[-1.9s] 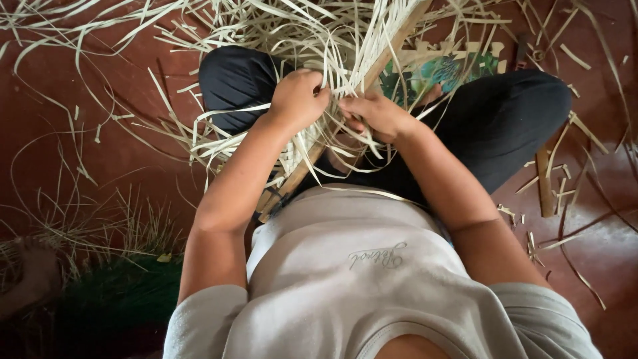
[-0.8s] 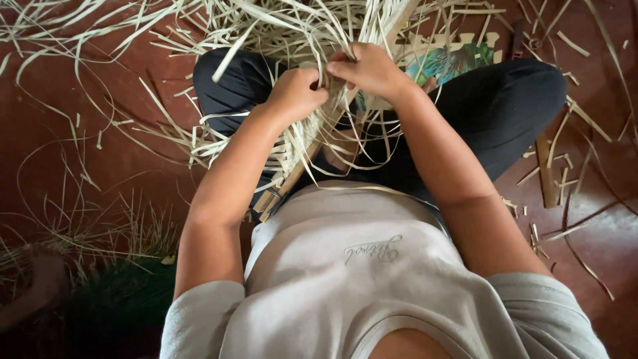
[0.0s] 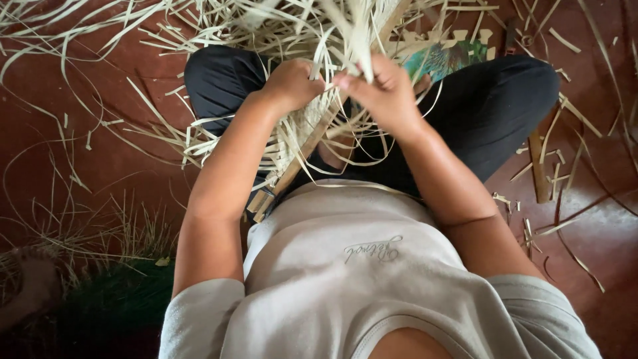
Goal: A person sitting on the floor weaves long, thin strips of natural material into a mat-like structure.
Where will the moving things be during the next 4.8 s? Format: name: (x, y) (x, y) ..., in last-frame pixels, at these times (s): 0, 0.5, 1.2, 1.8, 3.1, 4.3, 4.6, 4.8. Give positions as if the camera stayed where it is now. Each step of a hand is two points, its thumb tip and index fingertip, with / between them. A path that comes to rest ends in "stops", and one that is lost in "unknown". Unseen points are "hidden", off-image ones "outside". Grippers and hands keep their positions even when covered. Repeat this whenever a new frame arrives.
left hand: (333, 84)/(308, 94) (317, 83)/(305, 92) (319, 91)/(317, 96) (322, 87)/(315, 91) (322, 83)/(314, 85) (328, 83)/(323, 85) stops
right hand: (341, 82)/(345, 80) (330, 104)/(330, 108) (331, 75)/(336, 80) (334, 93)/(339, 82) (339, 68)/(341, 68) (353, 64)/(351, 74) (382, 6)/(379, 9) (351, 65)/(358, 71)

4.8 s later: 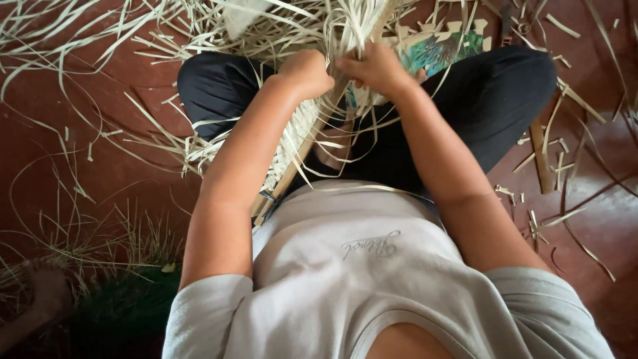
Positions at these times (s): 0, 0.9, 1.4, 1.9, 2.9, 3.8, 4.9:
left hand: (322, 80)/(313, 81) (322, 78)/(313, 80) (325, 55)/(317, 56) unknown
right hand: (340, 62)/(348, 67) (388, 30)/(396, 19) (330, 103)/(347, 90) (344, 125)/(345, 119) (343, 79)/(349, 87) (323, 67)/(325, 77) (339, 75)/(340, 73)

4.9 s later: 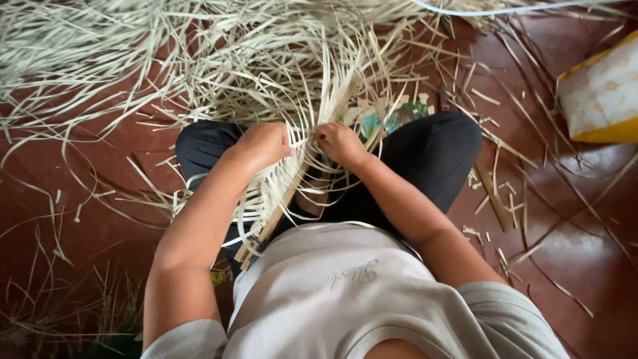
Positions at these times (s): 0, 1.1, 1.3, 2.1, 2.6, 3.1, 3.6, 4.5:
woven straw strips on wooden clamp: (303, 162) (294, 160) (292, 163) (299, 175) (302, 165) stops
left hand: (288, 153)/(281, 157) (260, 150)/(258, 152) (265, 148)/(263, 151) (284, 163)/(283, 169) (284, 159)/(283, 162) (285, 161)/(285, 165) (288, 161)/(285, 163) (291, 158)/(290, 161)
right hand: (318, 140)/(319, 138) (305, 144)/(307, 138) (307, 147)/(310, 139) (324, 153)/(324, 145) (336, 137)/(348, 122) (322, 148)/(313, 143) (313, 145)/(307, 140) (297, 171)/(304, 168)

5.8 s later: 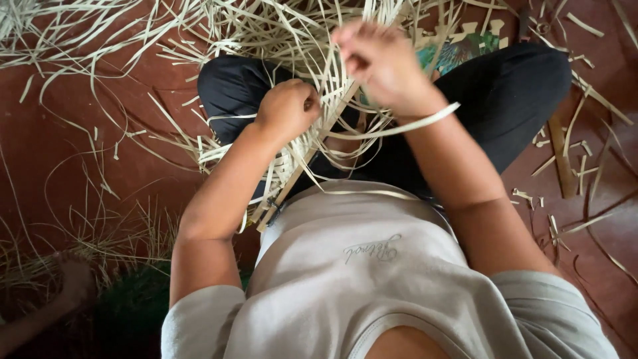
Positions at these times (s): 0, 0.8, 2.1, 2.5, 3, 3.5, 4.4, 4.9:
left hand: (314, 106)/(312, 105) (317, 106)/(313, 105) (317, 105)/(312, 104) (321, 101)/(317, 100) (322, 96)/(313, 109) (329, 97)/(315, 102) (324, 100)/(322, 104) (321, 79)/(309, 95)
right hand: (341, 40)/(337, 44) (328, 86)/(333, 90) (326, 64)/(327, 67) (325, 119)/(330, 113) (341, 94)/(345, 89) (339, 97)/(338, 104) (338, 83)/(343, 84) (339, 99)/(342, 92)

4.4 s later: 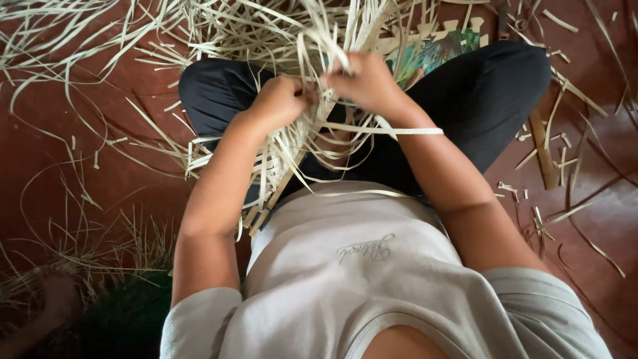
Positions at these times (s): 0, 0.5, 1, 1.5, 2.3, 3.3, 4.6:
left hand: (311, 101)/(310, 105) (308, 80)/(296, 97) (318, 98)/(304, 101) (313, 106)/(312, 104) (318, 94)/(308, 99) (316, 90)/(309, 98) (322, 82)/(318, 88)
right hand: (325, 84)/(330, 84) (327, 100)/(329, 92) (335, 74)/(333, 86) (326, 84)/(330, 90) (335, 95)/(341, 95) (332, 85)/(336, 80) (340, 71)/(346, 66)

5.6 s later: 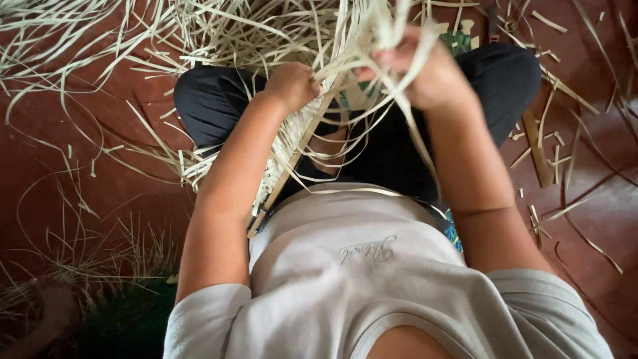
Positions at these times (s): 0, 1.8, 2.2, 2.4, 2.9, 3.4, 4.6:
woven straw strips on wooden clamp: (311, 114) (310, 112) (306, 114) (310, 112) (314, 111) (330, 107) (312, 120)
red-handled utility knife: (493, 31) (493, 31) (493, 31) (493, 31) (493, 31) (493, 31) (385, 180)
left hand: (314, 85)/(307, 97) outside unknown
right hand: (378, 60)/(367, 43) (352, 144)/(351, 128) (358, 147)/(364, 132) (358, 151)/(361, 129) (383, 174)/(369, 148) (539, 33)/(540, 32) (384, 201)/(357, 171)

